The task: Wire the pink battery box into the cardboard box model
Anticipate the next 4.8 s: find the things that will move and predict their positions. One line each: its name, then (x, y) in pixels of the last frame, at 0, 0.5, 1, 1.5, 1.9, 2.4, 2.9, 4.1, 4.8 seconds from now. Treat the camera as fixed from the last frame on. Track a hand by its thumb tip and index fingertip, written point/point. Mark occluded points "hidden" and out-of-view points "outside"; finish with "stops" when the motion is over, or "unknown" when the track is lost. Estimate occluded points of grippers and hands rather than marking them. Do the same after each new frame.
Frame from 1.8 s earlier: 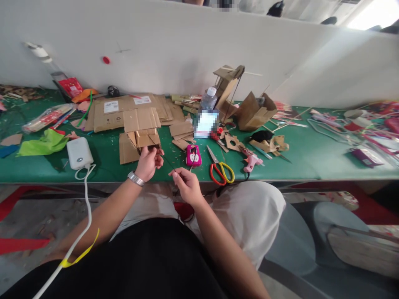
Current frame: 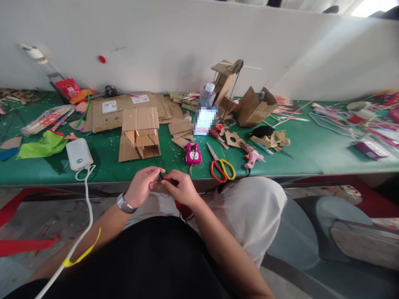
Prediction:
left hand: (161, 169)/(163, 172) (155, 165)/(156, 167) (153, 163)/(152, 167) (158, 167)/(162, 168) (162, 172)/(161, 171) (163, 174)/(163, 173) stops
right hand: (161, 181)/(161, 182) (163, 180)/(162, 181) (162, 181)/(161, 175) (166, 177)/(163, 174) (168, 176)/(164, 175) (160, 186)/(165, 180) (167, 179)/(167, 179) (166, 183)/(166, 180) (162, 176)/(163, 176)

